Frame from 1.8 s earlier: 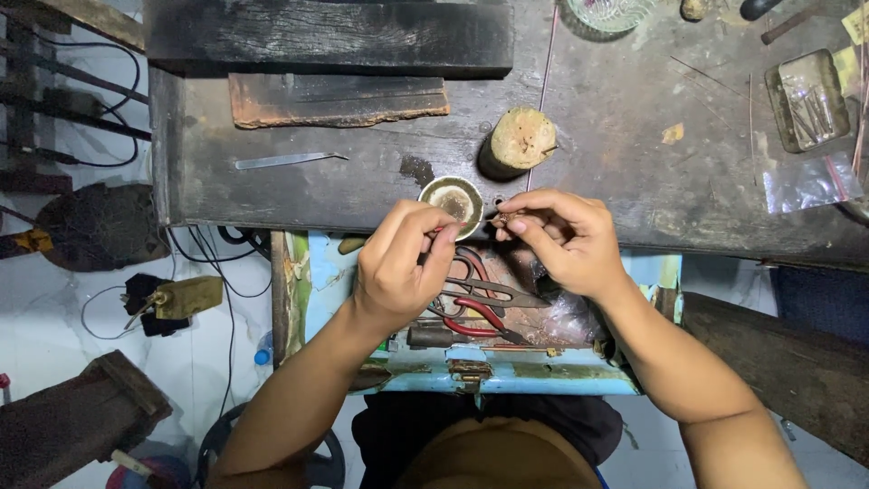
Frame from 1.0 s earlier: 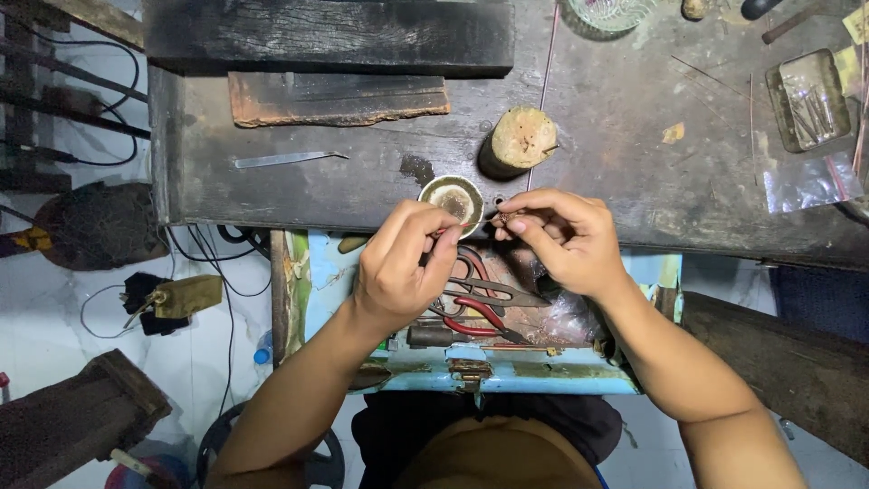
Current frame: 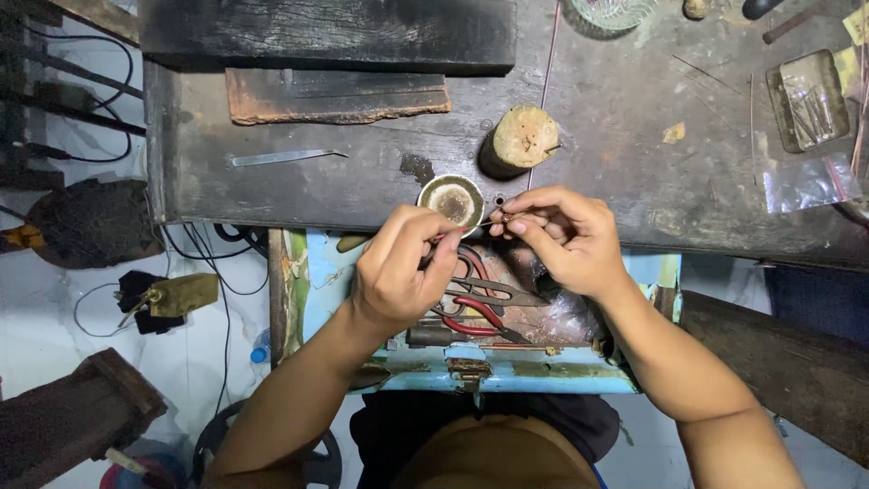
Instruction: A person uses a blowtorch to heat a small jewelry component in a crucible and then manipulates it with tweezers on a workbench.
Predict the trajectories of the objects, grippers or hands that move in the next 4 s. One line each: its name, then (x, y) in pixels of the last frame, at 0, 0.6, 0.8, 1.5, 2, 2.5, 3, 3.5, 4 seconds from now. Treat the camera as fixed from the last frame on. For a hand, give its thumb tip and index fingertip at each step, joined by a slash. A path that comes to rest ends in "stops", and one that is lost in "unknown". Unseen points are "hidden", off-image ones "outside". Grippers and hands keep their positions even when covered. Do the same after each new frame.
small copper-colored jewelry piece: (504, 220) (503, 221) (503, 222) (507, 219) (516, 217) (517, 215) (514, 216) (519, 211) outside
thin red-handled applicator: (468, 228) (469, 227) (469, 227) (471, 229) (451, 220) (457, 227) (473, 228) (424, 221) (424, 221)
left hand: (456, 227)/(459, 231) (458, 227)/(461, 230) (458, 226)/(461, 230) (459, 230)/(461, 230) (441, 220)/(442, 223) (445, 228)/(447, 229) (457, 229)/(460, 227) (407, 239)/(382, 214) (437, 387)/(432, 376)
right hand: (504, 217)/(500, 209) (510, 222)/(509, 210) (505, 221)/(506, 211) (510, 216)/(504, 209) (522, 217)/(516, 209) (522, 219)/(518, 204) (520, 220)/(515, 207) (519, 216)/(517, 202) (440, 13)/(425, 4)

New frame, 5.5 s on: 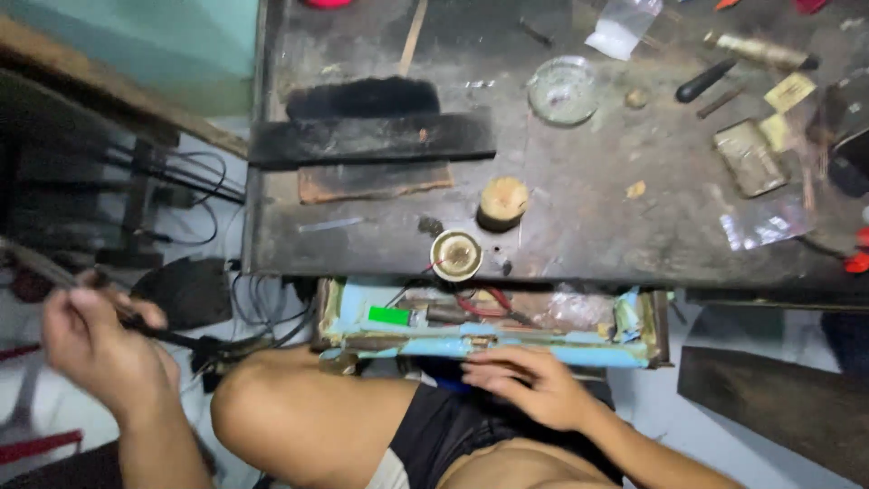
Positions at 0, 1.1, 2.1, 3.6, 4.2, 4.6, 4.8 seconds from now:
long metal blowtorch: (65, 280) (458, 294) (458, 275) (382, 240) (367, 243) (367, 245) (384, 242)
green lighter: (392, 316) (395, 322) (422, 241) hidden (384, 321) (384, 321) hidden
left hand: (84, 291)/(93, 290) (394, 330)/(394, 316) (416, 204)/(438, 247) (380, 287)/(367, 257) (362, 296)/(353, 262) (365, 295)/(353, 262) (378, 291)/(369, 261)
right hand: (489, 381)/(471, 359) (481, 363)/(460, 345) (452, 353)/(475, 288) (378, 403)/(374, 397) (540, 296)/(533, 271) (566, 267)/(566, 255) (558, 267)/(560, 256)

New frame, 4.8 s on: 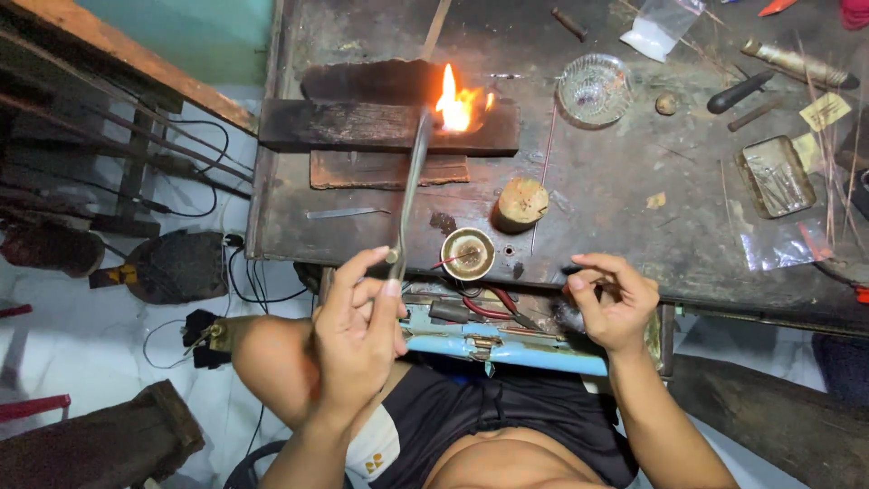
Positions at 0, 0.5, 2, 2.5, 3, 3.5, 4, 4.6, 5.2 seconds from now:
long metal blowtorch: (402, 235) (406, 233) (398, 238) (400, 220) (407, 238) (399, 216) (404, 235) (391, 230) (398, 219)
left hand: (392, 286)/(385, 253) (396, 287)/(392, 253) (389, 292)/(385, 256) (387, 272)/(387, 237) (392, 292)/(394, 258) (385, 268)/(387, 233) (394, 289)/(388, 252) (383, 282)/(377, 245) (387, 271)/(388, 236)
right hand: (575, 272)/(577, 261) (480, 354)/(477, 329) (567, 270)/(578, 244) (559, 261)/(568, 245) (558, 262)/(568, 244) (556, 266)/(567, 246) (559, 271)/(568, 246) (558, 271)/(566, 245) (550, 269)/(559, 247)

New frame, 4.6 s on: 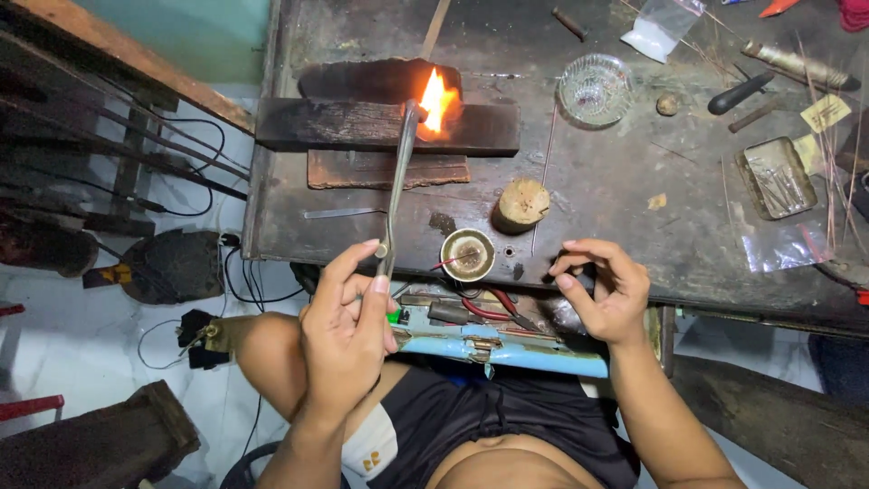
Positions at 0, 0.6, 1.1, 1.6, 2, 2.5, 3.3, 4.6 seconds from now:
long metal blowtorch: (390, 230) (397, 219) (407, 212) (416, 227) (393, 221) (412, 233) (392, 229) (388, 220)
left hand: (381, 283)/(375, 245) (385, 272)/(387, 236) (398, 270)/(393, 231) (404, 281)/(402, 244) (385, 275)/(378, 237) (400, 286)/(398, 246) (384, 285)/(380, 247) (376, 272)/(375, 238)
right hand: (559, 273)/(567, 246) (550, 270)/(560, 248) (557, 275)/(565, 246) (555, 275)/(564, 245) (556, 274)/(564, 245) (555, 275)/(564, 246) (383, 427)/(371, 376) (505, 343)/(495, 290)

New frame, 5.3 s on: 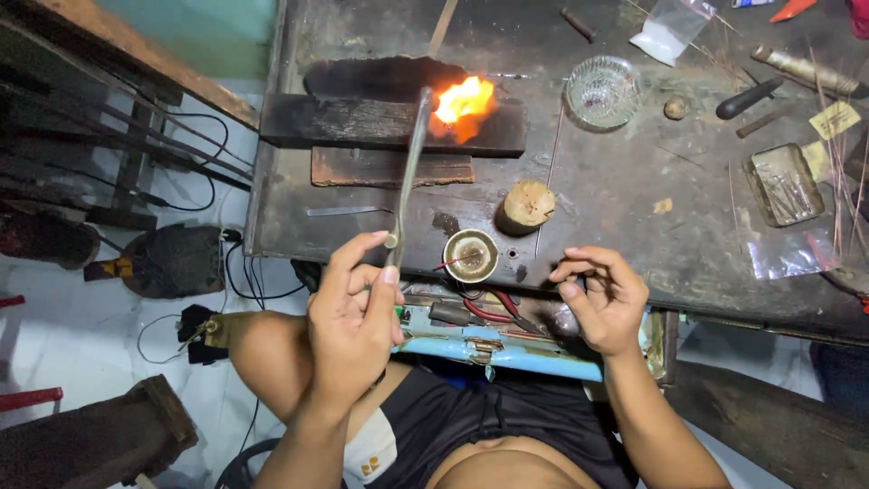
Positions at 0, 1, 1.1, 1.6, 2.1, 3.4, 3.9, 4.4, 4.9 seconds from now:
long metal blowtorch: (399, 220) (417, 231) (405, 218) (411, 218) (414, 223) (417, 238) (411, 235) (402, 235) (396, 229)
left hand: (390, 271)/(385, 238) (404, 283)/(401, 247) (396, 272)/(391, 236) (401, 270)/(397, 235) (402, 274)/(400, 238) (403, 288)/(400, 253) (399, 286)/(396, 249) (393, 290)/(386, 256) (386, 282)/(377, 248)

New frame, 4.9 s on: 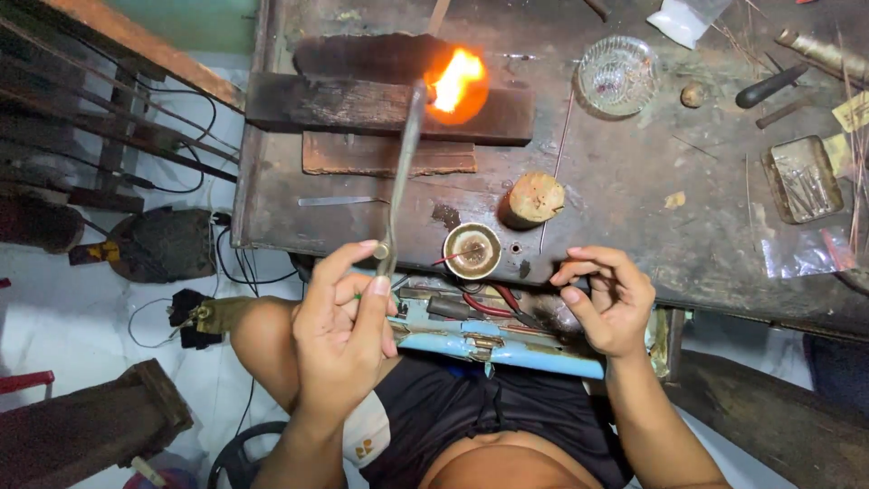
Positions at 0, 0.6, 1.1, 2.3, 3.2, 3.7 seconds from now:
long metal blowtorch: (392, 227) (403, 237) (397, 225) (395, 212) (395, 213) (403, 207)
left hand: (382, 284)/(372, 247) (391, 291)/(387, 254) (385, 282)/(380, 242) (384, 264)/(381, 229) (383, 268)/(380, 230) (388, 256)/(389, 220)

